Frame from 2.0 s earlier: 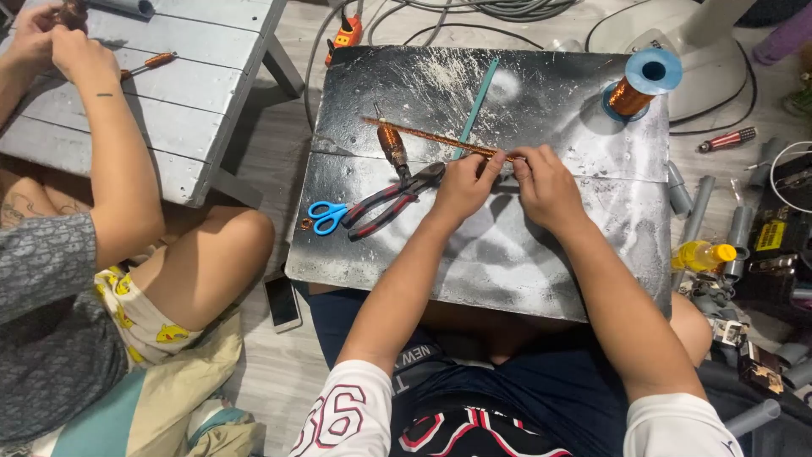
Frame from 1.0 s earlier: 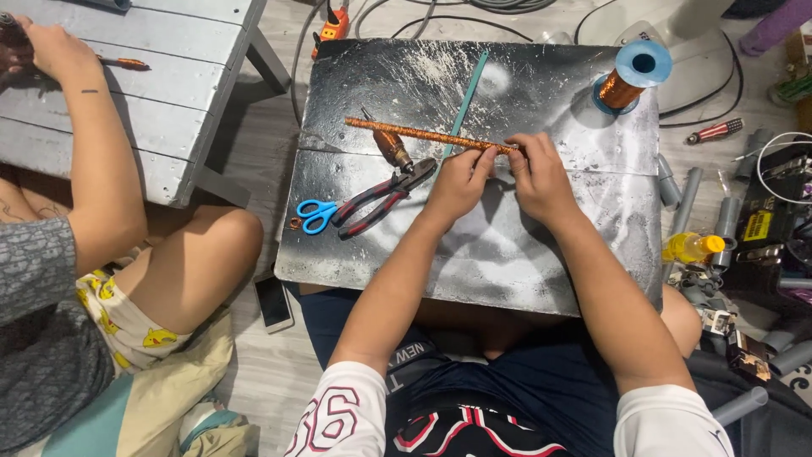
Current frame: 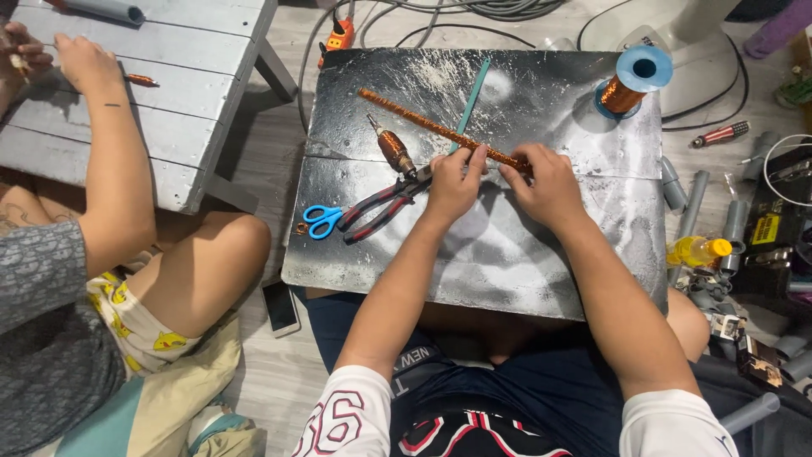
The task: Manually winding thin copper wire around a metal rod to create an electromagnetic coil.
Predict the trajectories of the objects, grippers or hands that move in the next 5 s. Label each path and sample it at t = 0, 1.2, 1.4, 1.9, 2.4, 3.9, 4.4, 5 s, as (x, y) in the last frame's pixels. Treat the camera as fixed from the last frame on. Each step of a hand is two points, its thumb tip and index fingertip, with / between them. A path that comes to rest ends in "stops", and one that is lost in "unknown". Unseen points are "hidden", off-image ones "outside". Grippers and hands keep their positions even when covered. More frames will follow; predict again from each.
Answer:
left hand: (485, 149)/(483, 173) (487, 148)/(480, 167) (488, 149)/(479, 152) (483, 146)/(473, 152) (485, 149)/(481, 148) (486, 151)/(477, 153) stops

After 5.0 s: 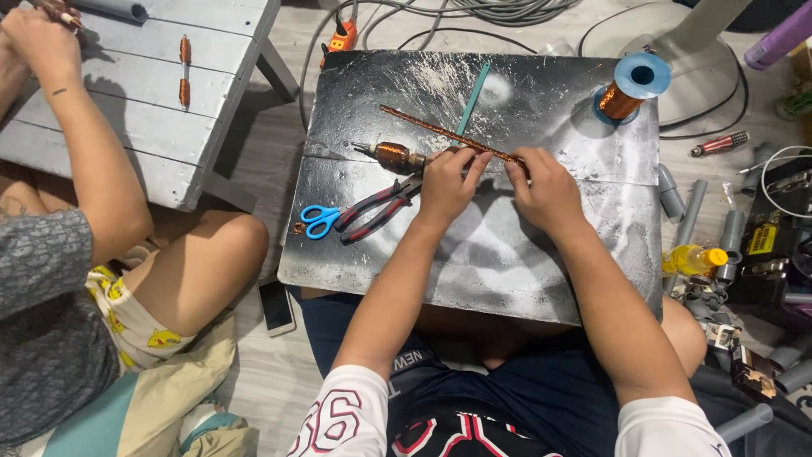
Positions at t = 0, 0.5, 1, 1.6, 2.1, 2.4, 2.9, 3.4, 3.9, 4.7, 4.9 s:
left hand: (492, 157)/(480, 159) (491, 157)/(480, 166) (492, 161)/(483, 169) (487, 158)/(480, 175) (489, 156)/(481, 178) (491, 157)/(479, 179) (492, 154)/(487, 168) stops

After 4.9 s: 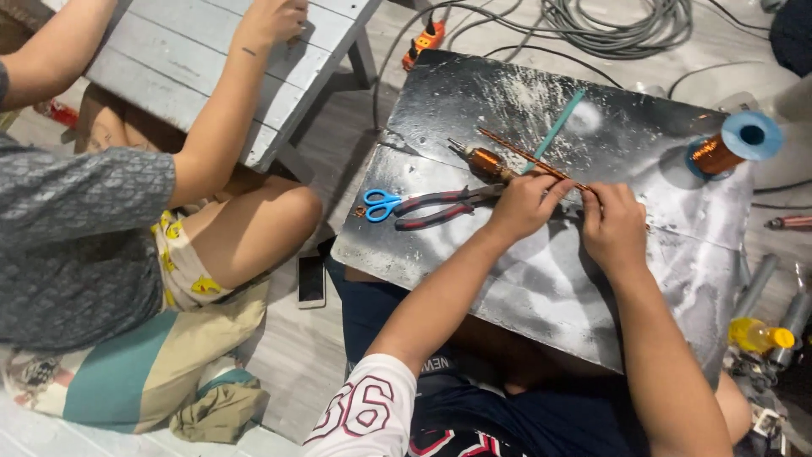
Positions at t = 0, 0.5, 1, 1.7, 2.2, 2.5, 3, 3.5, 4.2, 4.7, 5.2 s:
long copper-wrapped metal rod: (553, 171) (560, 173) (561, 171) (558, 169) (562, 173) (564, 175) (593, 166) (618, 146) (624, 152) (766, 134) outside
small spindle-shaped copper wire bobbin: (486, 164) (486, 164) (486, 164) (486, 164) (486, 164) (486, 164) (511, 176) (516, 165) (499, 142) (528, 163) (496, 142)
left hand: (570, 187)/(563, 191) (574, 183)/(566, 183) (572, 186)/(563, 184) (572, 180)/(570, 180) (563, 186)/(565, 180) (562, 185)/(551, 184) (525, 199)/(520, 159) (531, 179)/(529, 151) (491, 131)/(492, 124) (537, 183)/(528, 131) (516, 151)/(481, 115)
right hand: (584, 191)/(585, 190) (582, 194)/(587, 189) (582, 196)/(589, 184) (582, 192)/(583, 176) (593, 189)/(592, 185) (597, 186)/(596, 183) (617, 180)/(615, 177) (645, 174)/(639, 171) (658, 182)/(642, 179) (731, 182)/(721, 177) (786, 190)/(761, 189)

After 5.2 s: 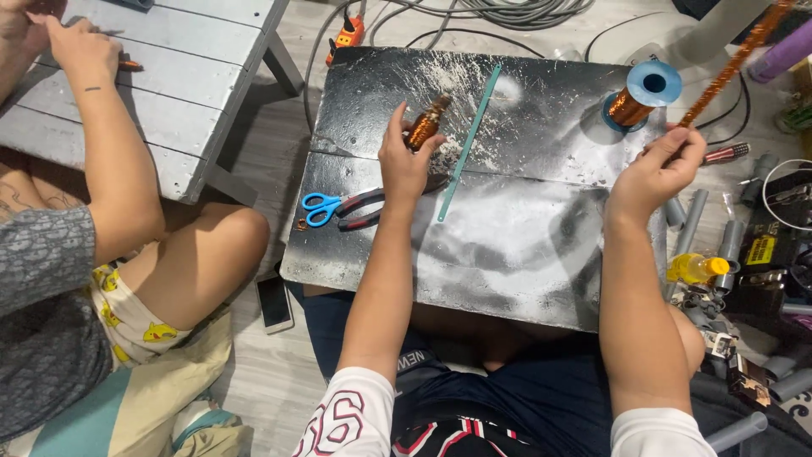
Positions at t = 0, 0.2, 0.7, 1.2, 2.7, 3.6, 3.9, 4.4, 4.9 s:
long copper-wrapped metal rod: (716, 85) (709, 85) (709, 88) (737, 127) (653, 88) (514, 145) (508, 142) (501, 138) (493, 145)
small spindle-shaped copper wire bobbin: (422, 129) (418, 125) (409, 125) (432, 143) (389, 131) stops
left hand: (444, 135)/(403, 104) (431, 125)/(412, 108) (422, 125)/(405, 111) (437, 157)/(432, 129) (398, 140)/(381, 117) (522, 181)/(522, 136) (513, 180)/(521, 174) (507, 179)/(520, 167) (510, 179)/(519, 175)
right hand: (685, 132)/(666, 134) (677, 132)/(657, 133) (676, 133)/(654, 136) (706, 143)/(683, 145) (645, 128)/(638, 120) (542, 158)/(538, 152) (538, 158)/(533, 152) (525, 158)/(533, 151) (531, 160)/(522, 156)

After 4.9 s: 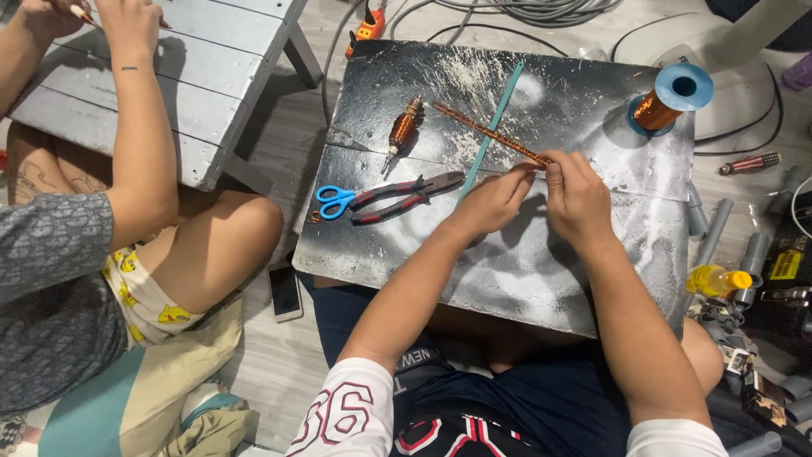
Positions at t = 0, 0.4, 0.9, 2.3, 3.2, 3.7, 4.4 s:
long copper-wrapped metal rod: (513, 145) (513, 143) (499, 144) (493, 142) (496, 144) (499, 135) (524, 127)
left hand: (528, 180)/(537, 176) (536, 173)/(533, 188) (530, 164)/(521, 190) (527, 162)/(507, 186) (524, 164)/(510, 189) (524, 161)/(516, 179) (523, 165)/(518, 182)
right hand: (550, 163)/(541, 158) (536, 168)/(545, 165) (533, 170)/(533, 163) (535, 166)/(531, 167) (531, 166)/(538, 159) (536, 169)/(536, 159) (549, 153)/(553, 158)

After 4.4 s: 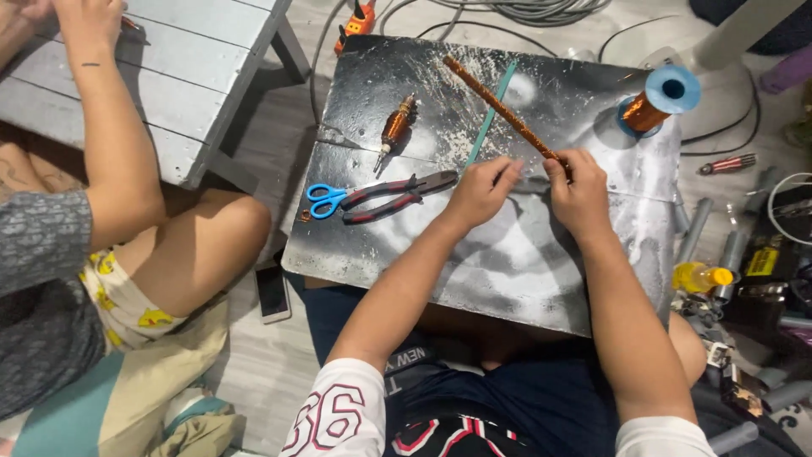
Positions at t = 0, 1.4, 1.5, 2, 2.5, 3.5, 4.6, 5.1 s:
long copper-wrapped metal rod: (520, 127) (491, 149) (494, 150) (493, 151) (499, 151) (493, 152) (498, 150) (502, 145)
right hand: (545, 154)/(548, 159) (534, 164)/(536, 160) (533, 168)/(536, 161) (530, 173)/(534, 162) (528, 171)/(531, 161) (531, 169)/(530, 162) (533, 170)/(534, 158) (537, 175)/(537, 158)

